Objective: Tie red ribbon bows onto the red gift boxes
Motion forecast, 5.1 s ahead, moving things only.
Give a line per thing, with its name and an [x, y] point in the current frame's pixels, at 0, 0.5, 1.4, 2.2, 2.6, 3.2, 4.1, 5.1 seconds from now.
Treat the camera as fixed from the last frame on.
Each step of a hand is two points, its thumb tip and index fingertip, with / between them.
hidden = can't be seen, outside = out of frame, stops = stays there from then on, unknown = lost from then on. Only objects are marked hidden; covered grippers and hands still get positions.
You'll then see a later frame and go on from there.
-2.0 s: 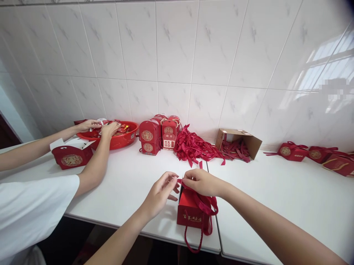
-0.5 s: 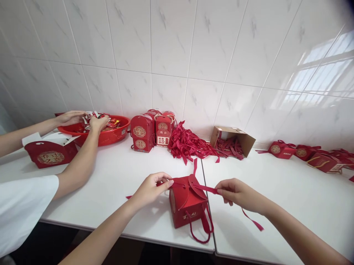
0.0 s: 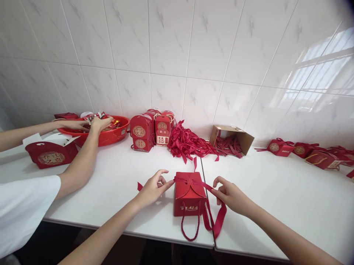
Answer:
red satin ribbon: [192, 183] [191, 180] [190, 176] [206, 167] [206, 160] [195, 157] [192, 176] [192, 182]
left hand: [172, 179]/[169, 173] [165, 190]/[163, 192] [155, 165]/[161, 160] [192, 122]/[197, 129] [202, 139]/[193, 118] [191, 153]/[193, 140] [141, 172]/[149, 171] [184, 182]/[180, 180]
right hand: [212, 187]/[215, 190] [225, 191]/[225, 190] [231, 158]/[221, 157] [224, 124]/[216, 130] [206, 135]/[201, 138] [207, 155]/[199, 157] [247, 172]/[246, 177] [194, 187]/[197, 178]

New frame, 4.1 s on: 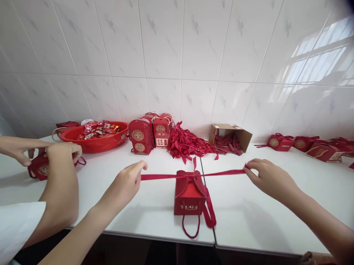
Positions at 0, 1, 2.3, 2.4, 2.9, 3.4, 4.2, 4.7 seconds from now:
red gift box: [190, 194] [191, 194] [198, 209] [197, 208] [196, 207] [195, 203] [193, 204] hidden
red satin ribbon: [190, 175] [190, 181] [197, 184] [196, 184] [196, 187] [195, 187] [195, 192] hidden
left hand: [140, 174]/[148, 173] [183, 181]/[179, 179] [189, 186]/[199, 182] [188, 187]/[199, 183] [188, 188]/[192, 193] [185, 182]/[180, 189] [174, 184]/[174, 180] [193, 198]/[200, 182]
right hand: [245, 168]/[244, 173] [193, 186]/[195, 177] [193, 188]/[196, 194] [196, 190]/[198, 195] [199, 195]/[200, 196] [212, 188]/[214, 191] [205, 226]/[194, 179] unknown

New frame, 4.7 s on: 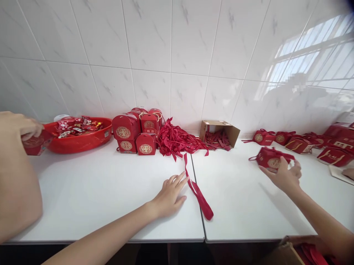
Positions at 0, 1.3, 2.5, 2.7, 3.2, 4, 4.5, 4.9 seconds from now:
red gift box: [146, 144] [146, 144] [160, 159] [169, 189] [171, 209] [171, 209] [168, 211] [170, 207]
red satin ribbon: [200, 197] [199, 166] [268, 202] [252, 213] [219, 232] [217, 231] [198, 214] [194, 183]
left hand: [184, 198]/[190, 180] [170, 172]/[164, 179] [157, 163]/[157, 153] [157, 195]/[167, 181] [175, 187]/[179, 184] [179, 184]/[179, 188] [169, 172]/[171, 176] [167, 191]/[167, 187]

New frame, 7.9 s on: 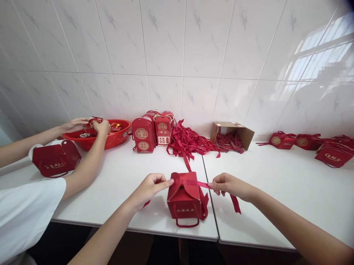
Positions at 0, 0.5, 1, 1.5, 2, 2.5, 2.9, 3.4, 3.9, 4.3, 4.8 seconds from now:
red gift box: [185, 197] [192, 195] [195, 195] stops
red satin ribbon: [195, 183] [194, 183] [195, 182] [195, 180] [193, 176] [198, 175] [204, 172] [205, 173] [200, 155] [192, 155] [195, 182]
left hand: [175, 179]/[162, 189] [177, 181]/[168, 190] [179, 182]/[168, 186] [166, 184]/[164, 188] [158, 169]/[161, 162] [156, 137]/[160, 140] [183, 127]/[182, 125] [184, 126]/[183, 125] [200, 145]/[192, 143] [189, 144]/[188, 140] [141, 179]/[148, 172]
right hand: [208, 184]/[219, 193] [212, 186]/[218, 195] [213, 187]/[218, 197] [223, 181]/[222, 183] [226, 169]/[220, 170] [232, 142]/[232, 146] [224, 130]/[220, 134] [227, 122]/[223, 129] [201, 142]/[194, 142] [206, 153]/[192, 153] [249, 178]/[247, 182]

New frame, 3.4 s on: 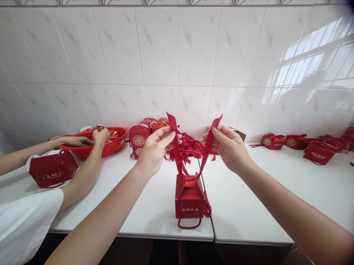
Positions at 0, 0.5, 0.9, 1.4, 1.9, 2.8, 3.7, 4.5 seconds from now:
red gift box: [190, 199] [190, 199] [190, 199] [190, 199] [191, 195] [195, 205] [186, 201] [183, 202]
red satin ribbon: [196, 173] [191, 157] [185, 158] [190, 184] [189, 185] [190, 181] [185, 189] [184, 196]
left hand: [177, 133]/[177, 132] [192, 149]/[186, 148] [182, 149]/[182, 145] [140, 185]/[146, 177] [182, 186]/[177, 185] [188, 182]/[194, 181] [176, 186]/[176, 189] [176, 189]/[172, 188]
right hand: [213, 129]/[211, 134] [192, 147]/[186, 147] [198, 156]/[186, 156] [241, 179]/[240, 183] [200, 182]/[197, 176] [193, 182]/[193, 188] [204, 191]/[205, 192] [202, 229]/[187, 186]

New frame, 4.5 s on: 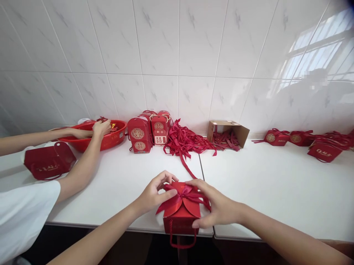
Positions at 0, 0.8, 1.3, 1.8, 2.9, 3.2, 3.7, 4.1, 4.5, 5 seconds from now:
red gift box: [181, 209] [285, 141] stops
red satin ribbon: [183, 195] [284, 134] stops
red gift box: [139, 130] [139, 130] [139, 130] [138, 128] [184, 182] [183, 182] [187, 179] [191, 177] [190, 180] [191, 180]
red satin ribbon: [187, 167] [204, 186] [204, 174] [251, 163] [235, 212] [236, 212] [238, 214] [233, 203] stops
left hand: [175, 185]/[170, 184] [194, 176]/[195, 182] [197, 180]/[193, 188] [147, 136]/[132, 132] [173, 193]/[172, 164] [173, 193]/[177, 171] [170, 185]/[170, 160] [178, 167]/[181, 161] [181, 170]/[186, 168] [182, 170]/[185, 171]
right hand: [201, 228]/[187, 183] [217, 188]/[209, 196] [213, 165]/[210, 168] [280, 137]/[276, 137] [217, 192]/[208, 191] [220, 196]/[207, 200] [199, 184]/[198, 186] [202, 166]/[200, 167] [202, 161]/[205, 165] [204, 167]/[209, 170]

